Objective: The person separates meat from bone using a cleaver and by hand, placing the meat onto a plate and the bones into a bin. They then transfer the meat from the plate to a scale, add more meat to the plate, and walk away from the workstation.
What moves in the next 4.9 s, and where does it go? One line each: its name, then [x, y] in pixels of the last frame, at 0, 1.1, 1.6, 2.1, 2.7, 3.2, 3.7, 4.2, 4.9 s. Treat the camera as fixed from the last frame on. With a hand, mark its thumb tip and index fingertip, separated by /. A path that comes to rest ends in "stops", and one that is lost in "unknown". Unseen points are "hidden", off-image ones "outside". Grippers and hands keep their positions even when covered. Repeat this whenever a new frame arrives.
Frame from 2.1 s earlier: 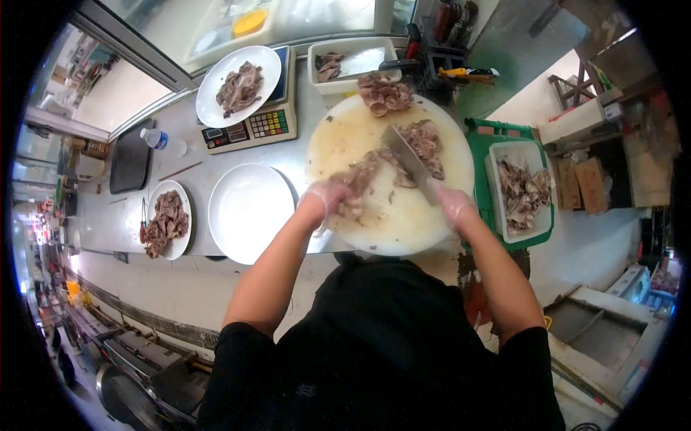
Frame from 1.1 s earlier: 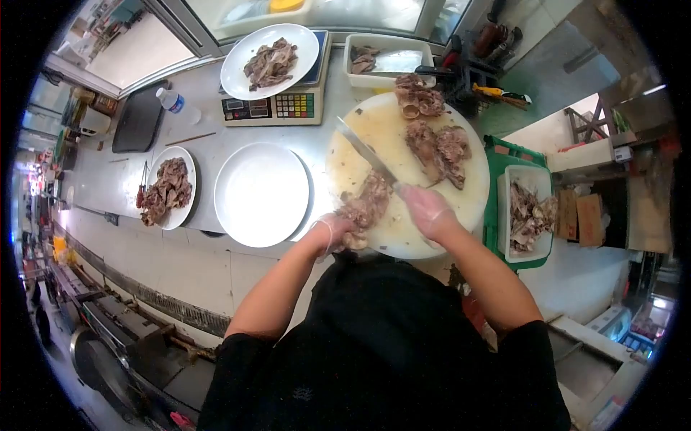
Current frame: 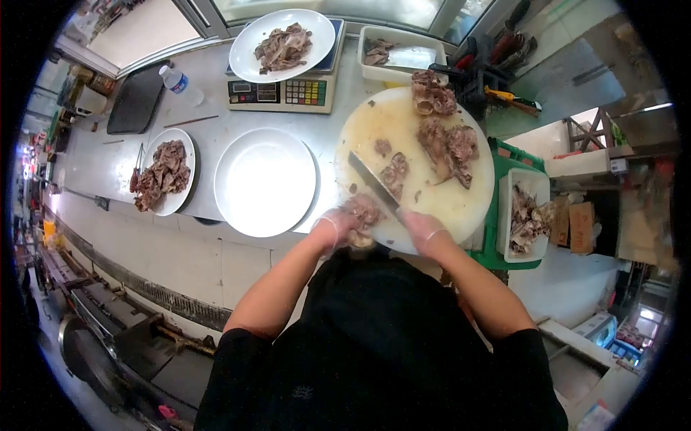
steel cleaver: [376, 185] [394, 150] [387, 155] [381, 157] [385, 169] [389, 161] [371, 167] [407, 170] [398, 173]
long piece of cooked meat: [362, 214] [383, 193] [380, 195] [380, 196] [379, 196] [375, 200] [373, 203] [380, 194] [384, 193]
left hand: [358, 226]/[358, 229] [378, 197]/[363, 199] [375, 195]/[362, 199] [375, 197]/[361, 201] [374, 198]/[359, 200] [370, 198]/[358, 205] [370, 200]/[355, 203] [395, 210]/[371, 184] [395, 207]/[380, 195]
right hand: [409, 225]/[398, 213] [424, 196]/[418, 193] [416, 212]/[410, 197] [413, 201]/[405, 196] [404, 205]/[408, 208] [412, 204]/[411, 200] [402, 210]/[394, 199] [425, 207]/[424, 206] [418, 203]/[418, 210]

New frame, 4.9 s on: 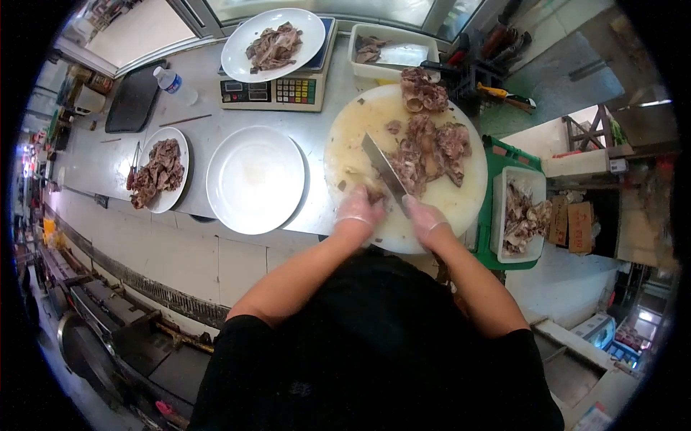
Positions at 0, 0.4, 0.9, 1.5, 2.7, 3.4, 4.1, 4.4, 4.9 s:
steel cleaver: [385, 170] [377, 153] [373, 159] [366, 182] [355, 194] [367, 186] [370, 186] [370, 172] [445, 202]
long piece of cooked meat: [371, 191] [381, 201] [377, 208] [373, 209] [359, 219] [373, 216] [379, 217] [381, 212] hidden
left hand: [383, 205]/[367, 193] [381, 216]/[381, 198] [377, 218]/[380, 204] [375, 221]/[376, 209] [367, 230]/[357, 225] [376, 226]/[365, 226] [381, 229]/[373, 226] [383, 224]/[375, 222] [388, 170]/[375, 150]
right hand: [405, 201]/[406, 208] [407, 196]/[408, 192] [404, 196]/[404, 202] [399, 219]/[396, 212] [385, 229]/[385, 230] [391, 226]/[391, 222] [393, 227]/[394, 223] [406, 220]/[402, 215] [461, 240]/[459, 236]

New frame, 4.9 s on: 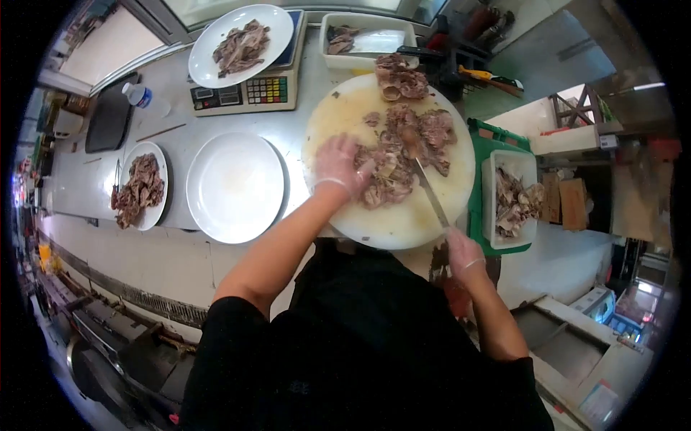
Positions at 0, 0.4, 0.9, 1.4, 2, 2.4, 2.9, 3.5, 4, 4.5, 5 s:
steel cleaver: [431, 194] [430, 188] [434, 198] [388, 208] [290, 98] [250, 51] [249, 38] [277, 42] [286, 55] [309, 62] [336, 97]
heap of chopped meat: [384, 176] [394, 176] [395, 188] [380, 174] [263, 52] [246, 26] [239, 28] [246, 34] [247, 39] stops
left hand: [368, 165]/[354, 145] [397, 168]/[393, 141] [393, 226]/[389, 171] [396, 196]/[366, 152] [291, 79]/[257, 37] [257, 36]/[241, 12] [259, 37]/[265, 15] [241, 51]/[245, 30] [244, 58]/[247, 29] [256, 58]/[267, 49] [240, 45]/[246, 25]
right hand: [450, 233]/[449, 228] [449, 226]/[445, 232] [458, 221]/[446, 234] [407, 200]/[403, 231] [312, 85]/[302, 121] [272, 45]/[263, 72] [257, 33]/[257, 59] [293, 52]/[283, 80] [299, 67]/[295, 97] [322, 78]/[311, 102] [346, 126]/[339, 151]

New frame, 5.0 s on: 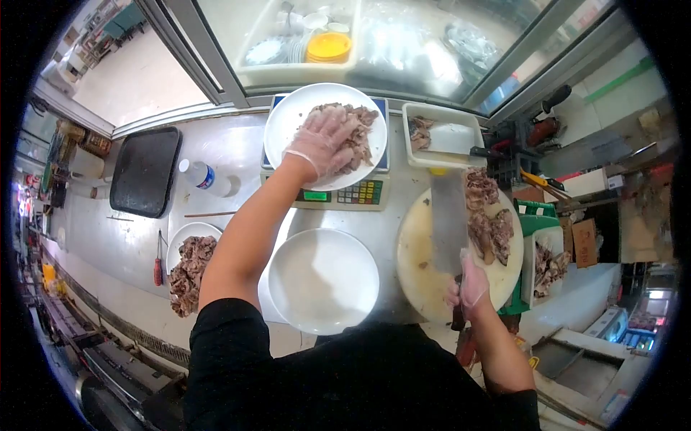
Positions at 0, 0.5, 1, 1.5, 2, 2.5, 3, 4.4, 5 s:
steel cleaver: [449, 222] [463, 269] [486, 303] [495, 303] [496, 294] [489, 274] [477, 263] [463, 248] [481, 260]
brown chunk of cooked meat: [480, 234] [480, 234] [480, 234] [479, 228] [470, 265] [457, 256] [457, 260] [445, 265] [442, 266]
left hand: [346, 148]/[350, 122] [432, 276]/[427, 270] [458, 293]/[451, 291] [490, 257]/[493, 247] [474, 271]/[475, 270] [464, 267]/[464, 260] [460, 272]/[465, 265] [450, 275]/[453, 264] [446, 262]/[452, 264]
right hand: [463, 254]/[451, 270] [473, 309]/[477, 302] [497, 332]/[497, 320] [499, 336]/[500, 323] [501, 329]/[498, 319] [505, 303]/[487, 307] [493, 294]/[479, 292] [471, 278]/[460, 283] [488, 293]/[488, 285]

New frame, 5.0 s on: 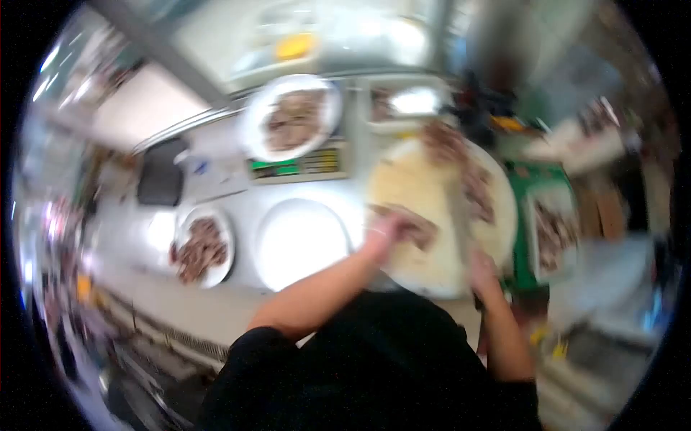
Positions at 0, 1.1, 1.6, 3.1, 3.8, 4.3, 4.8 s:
steel cleaver: [460, 221] [463, 213] [437, 208] [420, 218] [414, 235] [402, 222] [434, 241]
brown chunk of cooked meat: [408, 225] [414, 231] [421, 231] [419, 247] [410, 249] [406, 245] [417, 249]
handful of thin meat slices: hidden hidden hidden hidden [432, 247] [432, 247] [437, 233]
left hand: [404, 217]/[414, 221] [419, 238]/[414, 236] [410, 245]/[401, 239] [402, 247]/[411, 242] [405, 249]/[406, 244] [402, 249]/[408, 246] [411, 256]/[424, 248]
right hand: [470, 257]/[473, 250] [473, 253]/[473, 231] [459, 249]/[455, 243] [446, 259]/[443, 263] [436, 268]/[436, 269] [424, 259]/[422, 252] [454, 284]/[456, 281]

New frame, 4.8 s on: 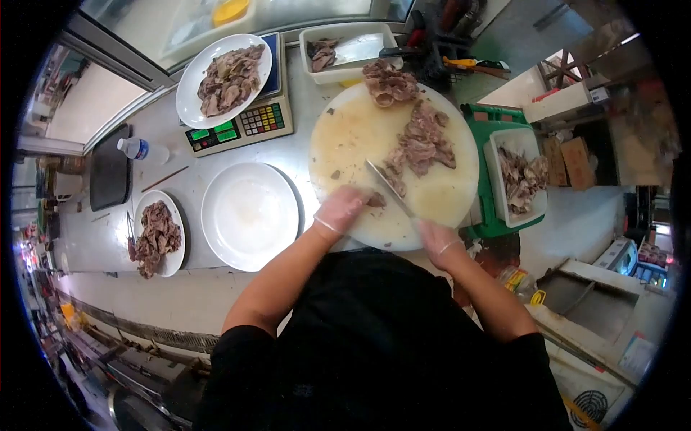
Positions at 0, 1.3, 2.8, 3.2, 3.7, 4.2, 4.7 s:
steel cleaver: [391, 190] [358, 199] [335, 196] [386, 199] [424, 213] [373, 196] [267, 87]
brown chunk of cooked meat: [371, 199] [361, 218] [350, 217] [347, 162] [349, 152] hidden hidden
handful of thin meat slices: [393, 181] [384, 183] [384, 183] [384, 183] [393, 183] [344, 162] [218, 65]
left hand: [367, 207]/[380, 197] [351, 232]/[356, 218] [355, 221]/[353, 216] [342, 165]/[339, 160] [401, 205]/[395, 172] [356, 166]/[341, 137] [238, 60]/[226, 48]
right hand: [420, 234]/[421, 231] [400, 237]/[397, 232] [375, 231]/[366, 220] [415, 241]/[415, 236] [447, 229]/[434, 251] [395, 194]/[390, 221] [294, 83]/[283, 114]

